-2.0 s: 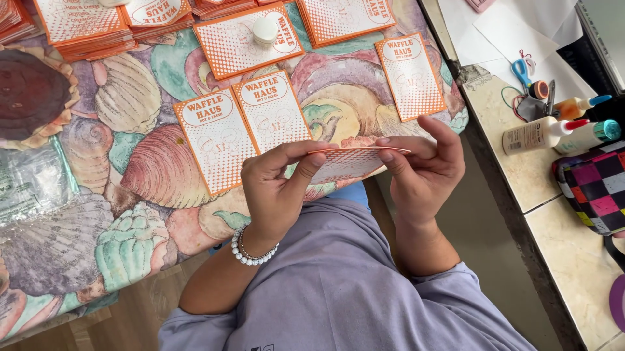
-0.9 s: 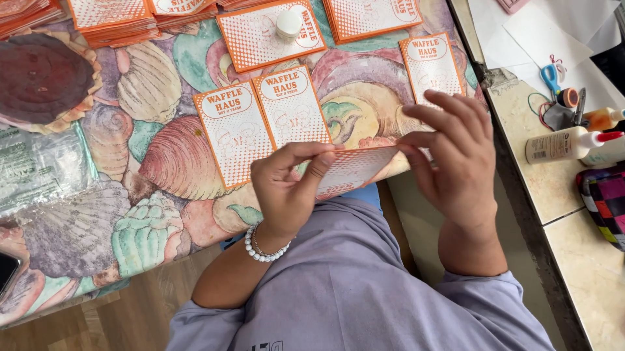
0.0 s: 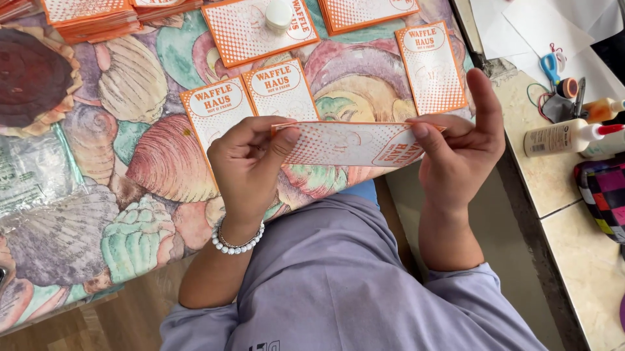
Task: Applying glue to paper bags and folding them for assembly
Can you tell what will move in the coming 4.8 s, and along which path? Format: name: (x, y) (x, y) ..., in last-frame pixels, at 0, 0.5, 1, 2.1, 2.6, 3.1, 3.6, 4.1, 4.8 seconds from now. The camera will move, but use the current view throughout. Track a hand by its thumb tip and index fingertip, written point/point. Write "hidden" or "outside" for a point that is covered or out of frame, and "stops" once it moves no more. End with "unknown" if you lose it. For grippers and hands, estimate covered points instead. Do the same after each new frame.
orange and white Waffle Haus paper bag: (356, 143) (358, 157) (360, 158) (348, 150) (369, 119) (453, 68) (429, 76) stops
left hand: (295, 130)/(290, 128) (291, 137)/(289, 133) (291, 138)/(288, 135) (301, 139)/(298, 139) (297, 128)/(296, 125) (387, 98)/(376, 91) (416, 73)/(395, 59) (250, 170)/(249, 144) (159, 192)/(152, 169)
right hand: (417, 126)/(476, 81) (433, 129)/(498, 88) (437, 128)/(506, 88) (394, 126)/(402, 127) (392, 181)/(392, 141) (456, 80)/(475, 31) (462, 36)/(497, 9) outside outside

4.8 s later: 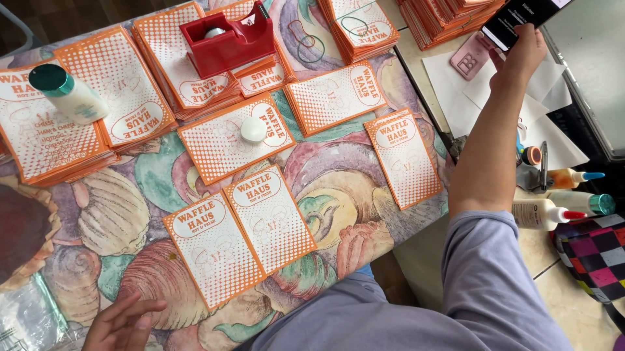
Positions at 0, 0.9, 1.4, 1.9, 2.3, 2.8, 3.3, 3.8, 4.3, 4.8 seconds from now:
orange and white Waffle Haus paper bag: (270, 218) (270, 218) (270, 218) (272, 234) (303, 209) (318, 210) (330, 201) (328, 205) stops
white glue bottle with red nozzle: (536, 214) (536, 214) (536, 214) (536, 214) (536, 214) (536, 214) (529, 202) (517, 219) (483, 216) (344, 256)
left hand: (148, 319)/(139, 294) (245, 247)/(251, 229) (246, 246)/(250, 233) (254, 255)/(255, 247) (271, 253)/(279, 228) (288, 238)/(300, 213) (301, 230)/(311, 206) (300, 234)/(307, 214) (304, 239)/(310, 213) (307, 257)/(310, 215)
right hand: (518, 31)/(520, 33) (294, 256)/(283, 243) (281, 281)/(272, 270) (297, 241)/(301, 220) (355, 212)/(375, 185) (516, 226)/(562, 257) (503, 203)/(525, 206) (527, 229)/(530, 197) (455, 211)/(491, 204) (327, 260)/(345, 251)

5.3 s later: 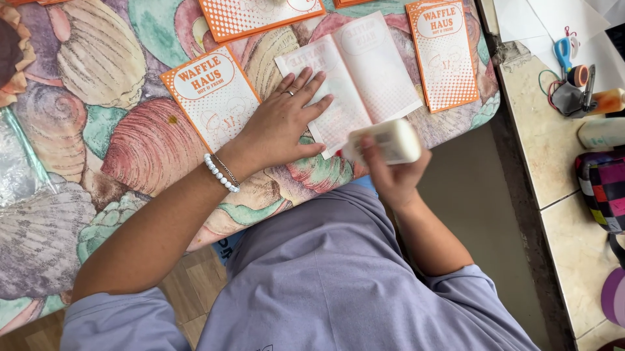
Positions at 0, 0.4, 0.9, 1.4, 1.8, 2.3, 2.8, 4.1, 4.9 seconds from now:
orange and white Waffle Haus paper bag: (350, 83) (350, 83) (350, 84) (351, 81) (351, 83) (349, 82) (360, 102) (318, 80) (318, 77)
white glue bottle with red nozzle: (385, 143) (403, 134) (413, 132) (420, 126) (430, 123) (465, 116) (483, 130) (354, 144) (359, 140)
left hand: (322, 147)/(330, 100) (322, 150)/(332, 97) (323, 150)/(333, 99) (323, 151)/(332, 98) (323, 150)/(332, 98) (328, 134)/(334, 97) (354, 70)/(359, 16) (302, 151)/(296, 87) (306, 151)/(298, 83)
right hand: (369, 141)/(381, 143) (384, 130)/(405, 139) (394, 127)/(412, 137) (403, 122)/(422, 134) (415, 118)/(436, 132) (459, 108)/(468, 108) (484, 120)/(479, 121) (336, 140)/(354, 134) (343, 135)/(358, 135)

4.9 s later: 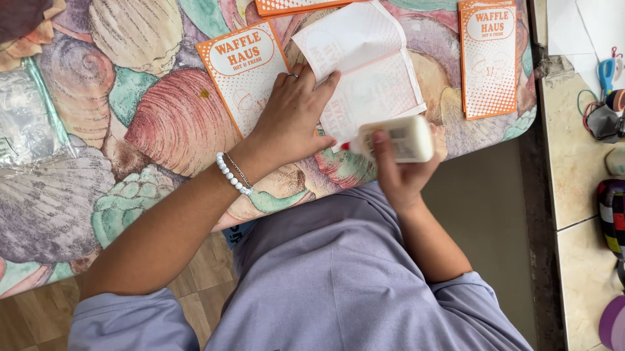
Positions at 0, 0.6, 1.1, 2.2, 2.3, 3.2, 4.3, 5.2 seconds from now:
orange and white Waffle Haus paper bag: (358, 68) (361, 71) (360, 73) (364, 71) (374, 74) (373, 104) (442, 158) (417, 163)
white glue bottle with red nozzle: (395, 139) (403, 139) (427, 132) (525, 110) (565, 107) (601, 153) outside outside
left hand: (334, 143)/(338, 72) (333, 145)/(339, 73) (331, 143)/(339, 72) (333, 144)/(349, 79) (337, 138)/(355, 97) (380, 102)/(392, 41) (424, 139)/(418, 119) (407, 143)/(408, 139)
right hand: (380, 132)/(395, 135) (390, 133)/(412, 135) (414, 123)/(434, 135) (530, 98)/(534, 87) (593, 106)/(570, 84) (579, 137)/(621, 153) (463, 144)/(558, 103) (464, 128)/(458, 127)

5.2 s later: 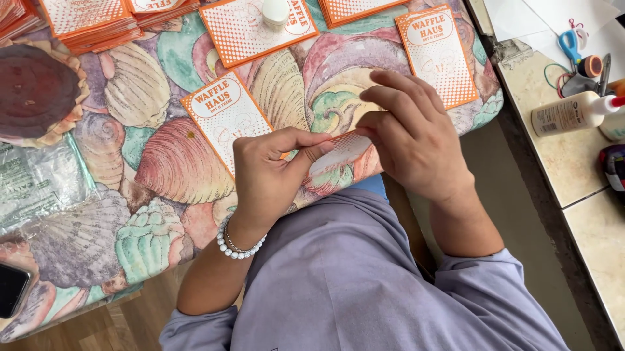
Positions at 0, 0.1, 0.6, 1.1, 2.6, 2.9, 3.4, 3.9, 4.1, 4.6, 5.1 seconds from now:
orange and white Waffle Haus paper bag: (340, 156) (341, 142) (346, 128) (363, 138) (331, 138) (308, 121) (392, 74) (419, 58) (422, 61) (422, 61) (428, 56)
left hand: (328, 141)/(327, 137) (320, 138)/(318, 136) (300, 136)/(288, 90) (302, 117)/(297, 115) (284, 121)/(282, 128) (255, 114)/(255, 121) (265, 153)/(260, 137) (260, 180)/(251, 141) (271, 168)/(272, 143) (256, 180)/(242, 155) (244, 175)/(227, 153)
right hand: (366, 119)/(368, 119) (391, 115)/(395, 99) (393, 123)/(437, 59) (422, 115)/(481, 73) (425, 93)/(409, 86) (412, 127)/(396, 129) (407, 81)/(445, 38) (412, 74)/(436, 50) (309, 149)/(303, 126) (357, 73)/(360, 52) (378, 45)/(375, 31)

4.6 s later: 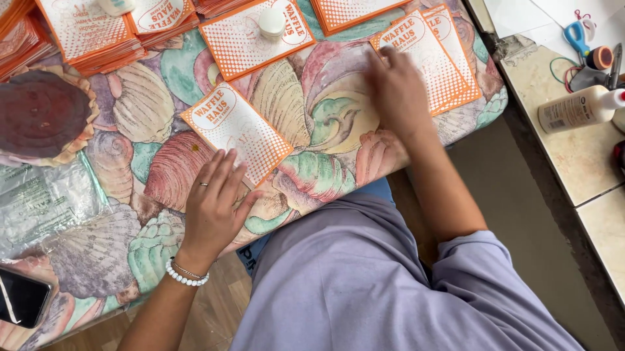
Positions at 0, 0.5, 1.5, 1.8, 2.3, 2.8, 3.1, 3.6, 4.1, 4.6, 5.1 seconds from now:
orange and white Waffle Haus paper bag: (237, 134) (237, 134) (264, 133) (319, 109) (333, 107) (341, 106) (340, 107) (334, 100) (331, 99) (326, 96) (325, 98)
white glue bottle with red nozzle: (576, 108) (576, 108) (576, 108) (576, 108) (576, 108) (581, 110) (569, 104) (506, 99) (375, 141) (344, 150) (342, 154)
left hand: (261, 190)/(247, 165) (249, 185)/(232, 164) (259, 165)/(256, 166) (310, 157)/(310, 120) (318, 165)/(316, 120) (311, 155)/(295, 103) (313, 159)/(289, 102) (310, 153)/(305, 118) (312, 161)/(304, 117) (313, 160)/(300, 113) (313, 159)/(299, 112)
right hand: (357, 78)/(359, 58) (377, 50)/(374, 35) (314, 142)/(307, 137) (372, 127)/(379, 139) (422, 117)/(434, 109) (538, 114)/(598, 115) (533, 112)/(581, 97) (515, 98)/(513, 74) (354, 144)/(371, 142) (327, 148)/(345, 151) (327, 149)/(346, 155)

